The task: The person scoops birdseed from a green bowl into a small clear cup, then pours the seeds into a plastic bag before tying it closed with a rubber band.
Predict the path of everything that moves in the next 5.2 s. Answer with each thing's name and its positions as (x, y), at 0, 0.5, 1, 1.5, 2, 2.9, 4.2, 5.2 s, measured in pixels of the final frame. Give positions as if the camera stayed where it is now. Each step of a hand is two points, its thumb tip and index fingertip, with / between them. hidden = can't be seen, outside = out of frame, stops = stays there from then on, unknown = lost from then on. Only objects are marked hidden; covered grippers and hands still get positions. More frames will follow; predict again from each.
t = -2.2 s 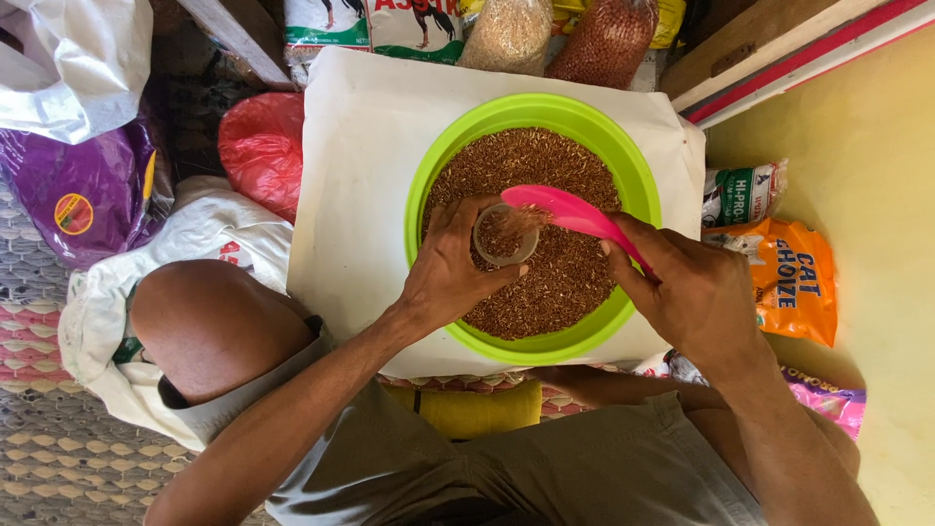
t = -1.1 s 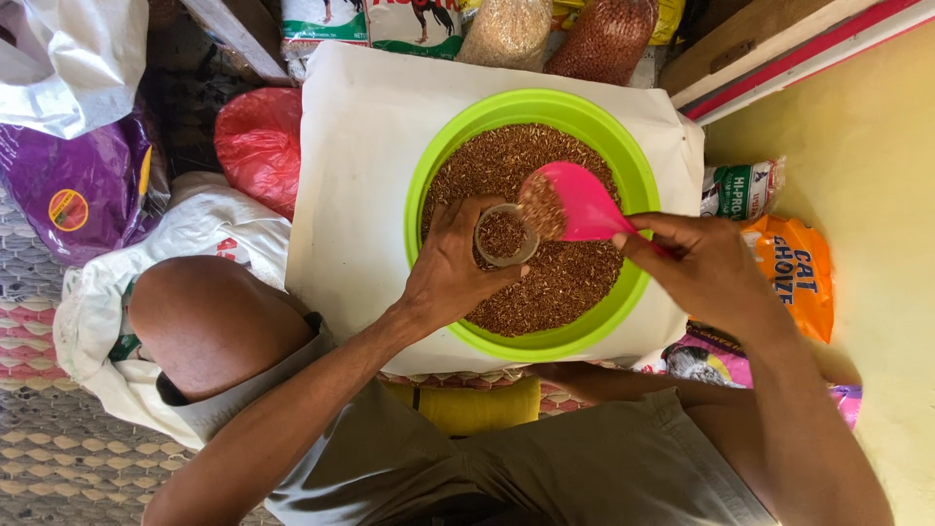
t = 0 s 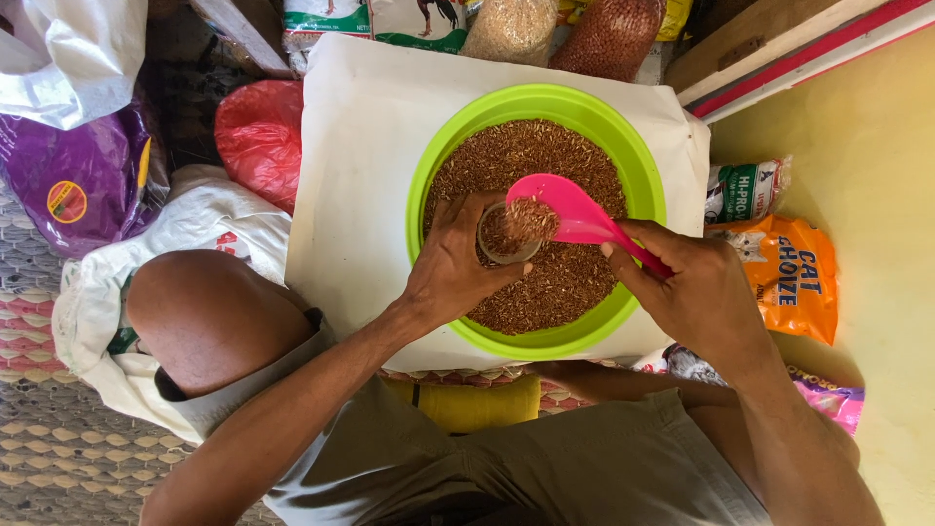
pink plastic scoop: (576, 215) (576, 210) (576, 218) (582, 209) (583, 209) (568, 221) (577, 210) (603, 196)
right hand: (617, 256)/(621, 229) (623, 243)/(625, 215) (613, 240)/(605, 229) (625, 253)/(625, 228) (622, 250)/(627, 224) (605, 240)/(597, 229) (619, 245)/(625, 218) (646, 240)/(646, 219)

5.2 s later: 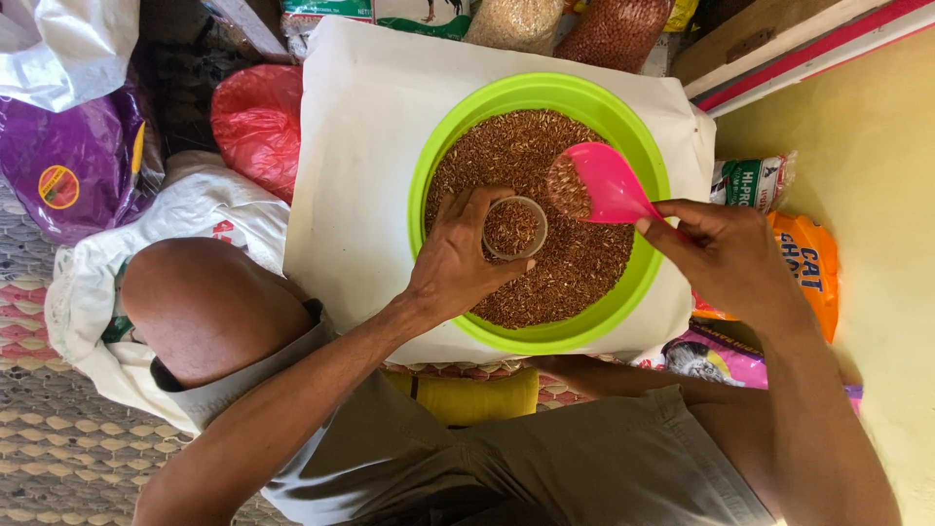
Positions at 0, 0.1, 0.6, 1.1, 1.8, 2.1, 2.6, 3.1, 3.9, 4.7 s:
pink plastic scoop: (609, 190) (595, 196) (590, 210) (581, 209) (614, 195) (599, 197) (579, 213) (584, 209) (605, 193) (579, 217)
right hand: (652, 235)/(652, 214) (641, 243)/(642, 219) (630, 256)/(636, 229) (626, 243)/(631, 215) (655, 232)/(652, 221) (643, 242)/(645, 219) (617, 253)/(622, 232) (631, 248)/(633, 219) (643, 233)/(643, 219) (618, 260)/(624, 234)

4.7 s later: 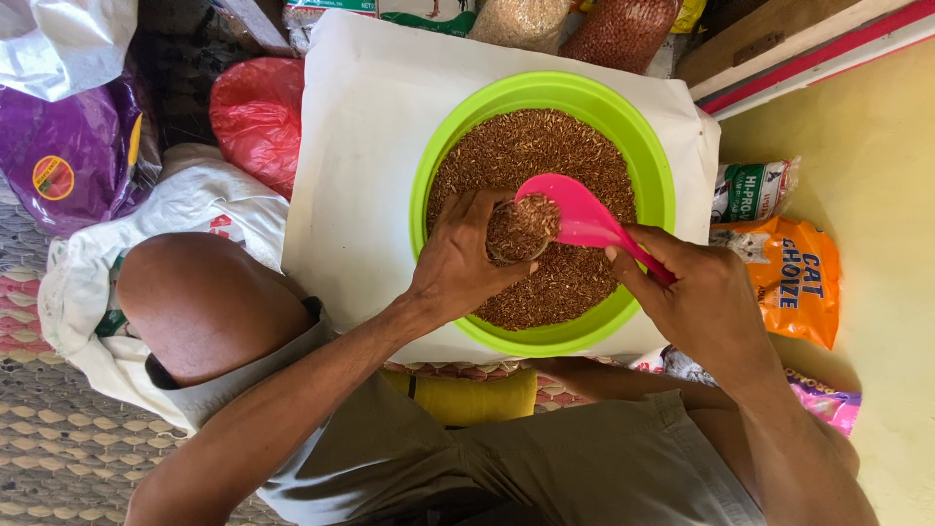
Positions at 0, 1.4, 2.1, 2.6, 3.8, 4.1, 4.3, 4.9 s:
pink plastic scoop: (581, 216) (610, 198) (571, 218) (565, 215) (550, 225) (595, 207) (562, 224) (564, 220)
left hand: (525, 269)/(510, 198) (527, 262)/(510, 197) (529, 260)/(498, 163) (528, 260)/(497, 161) (528, 262)/(501, 165) stops
right hand: (620, 261)/(627, 235) (650, 238)/(646, 231) (608, 256)/(610, 240) (599, 253)/(608, 235) (593, 264)/(592, 248) (624, 250)/(634, 235) (606, 266)/(608, 252) (606, 256)/(598, 254)

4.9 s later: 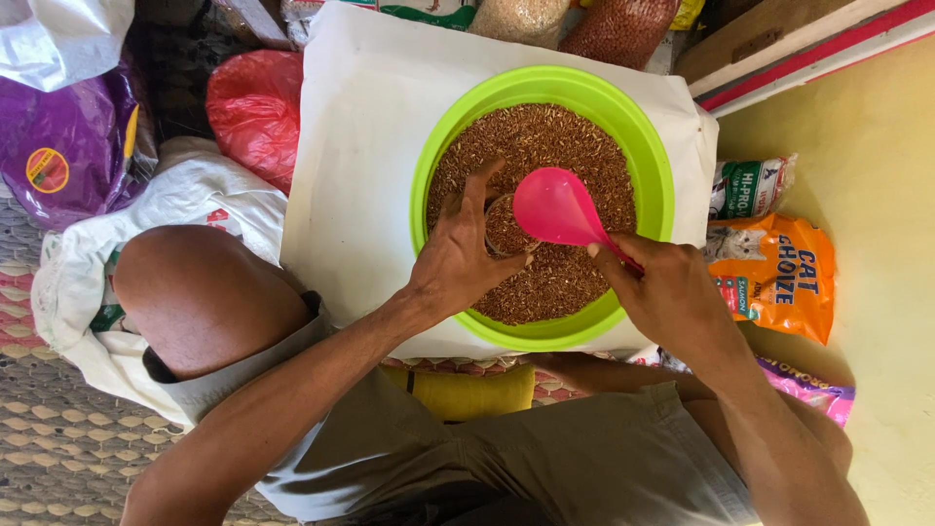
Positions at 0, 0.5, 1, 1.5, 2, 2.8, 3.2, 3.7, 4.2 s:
pink plastic scoop: (564, 213) (543, 232) (548, 227) (593, 200) (565, 230) (582, 239) stops
left hand: (528, 258)/(502, 161) (529, 256)/(502, 160) (528, 259)/(505, 157) (519, 262)/(506, 167) (507, 277)/(507, 190) (481, 195)/(493, 165) (483, 197)/(493, 168) (486, 196)/(494, 169) (512, 224)/(504, 231)
right hand: (606, 250)/(597, 248) (586, 267)/(579, 259) (596, 261)/(586, 251) (624, 242)/(628, 227) (559, 281)/(583, 249) (460, 353)/(444, 347) (440, 349)/(433, 337) (429, 346)/(438, 334) (488, 429)/(489, 416)

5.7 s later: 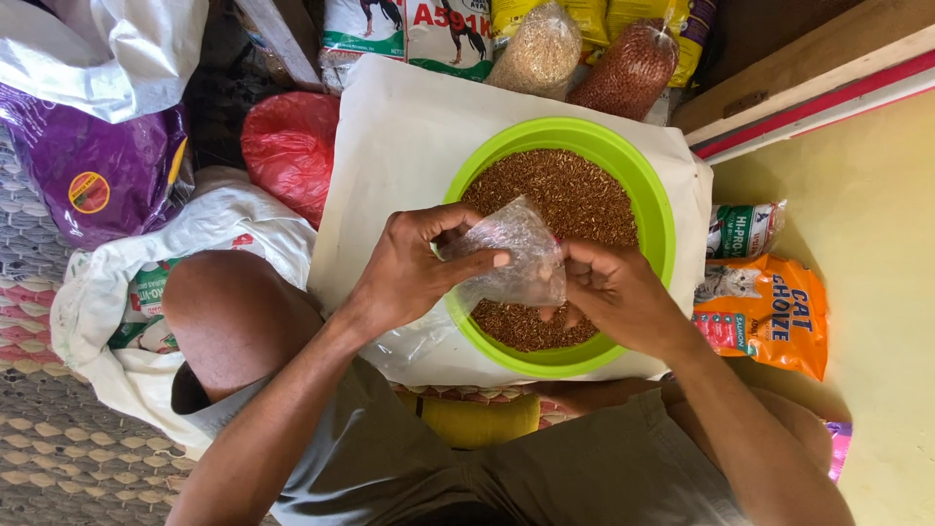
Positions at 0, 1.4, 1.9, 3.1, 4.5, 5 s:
small clear cup: (516, 267) (516, 267) (516, 267) (516, 267) (521, 265) (522, 248)
clear plastic bag: (494, 266) (545, 155) (510, 199) (516, 212) (415, 225) (431, 211)
left hand: (506, 261)/(492, 248) (480, 213)/(485, 203) (484, 215)/(495, 214) (475, 205)/(484, 216) (394, 221)/(401, 195) (433, 235)/(410, 182)
right hand: (555, 289)/(538, 269) (573, 208)/(575, 201) (572, 208)/(564, 194) (564, 215)/(559, 200) (532, 312)/(517, 233) (507, 292)/(518, 213)

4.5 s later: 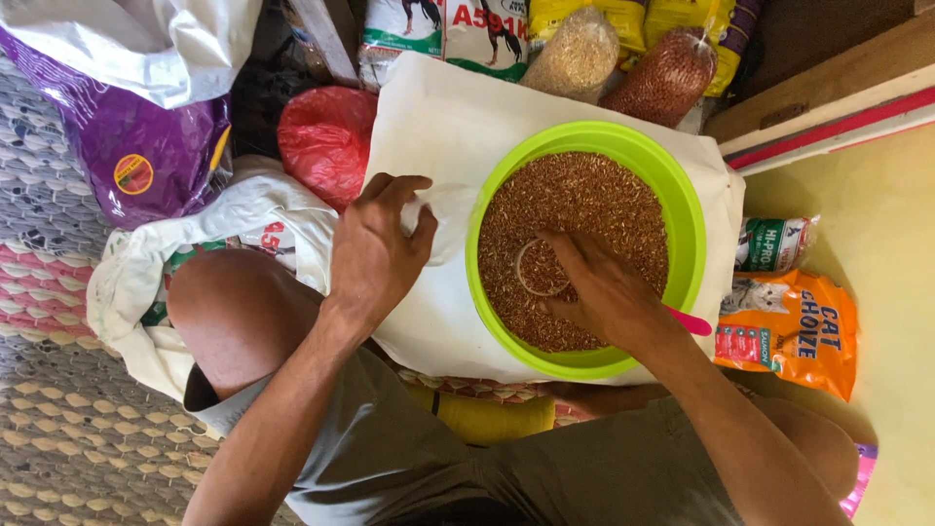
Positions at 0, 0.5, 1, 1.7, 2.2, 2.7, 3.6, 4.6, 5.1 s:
small clear cup: (545, 266) (548, 249) (514, 232) (498, 232) (495, 229) stops
clear plastic bag: (443, 219) (459, 207) (466, 206) (465, 221) stops
left hand: (422, 214)/(432, 188) (460, 231)/(440, 176) (470, 238)/(450, 180) (459, 208)/(452, 201) (453, 210)/(448, 201) (452, 211)/(449, 202) (447, 218)/(444, 215) (439, 222)/(442, 220) (442, 215)/(447, 212)
right hand: (554, 313)/(543, 234) (531, 292)/(547, 213) (504, 272)/(516, 190) (494, 272)/(498, 187) (491, 271)/(497, 190) (489, 269)/(490, 187) stops

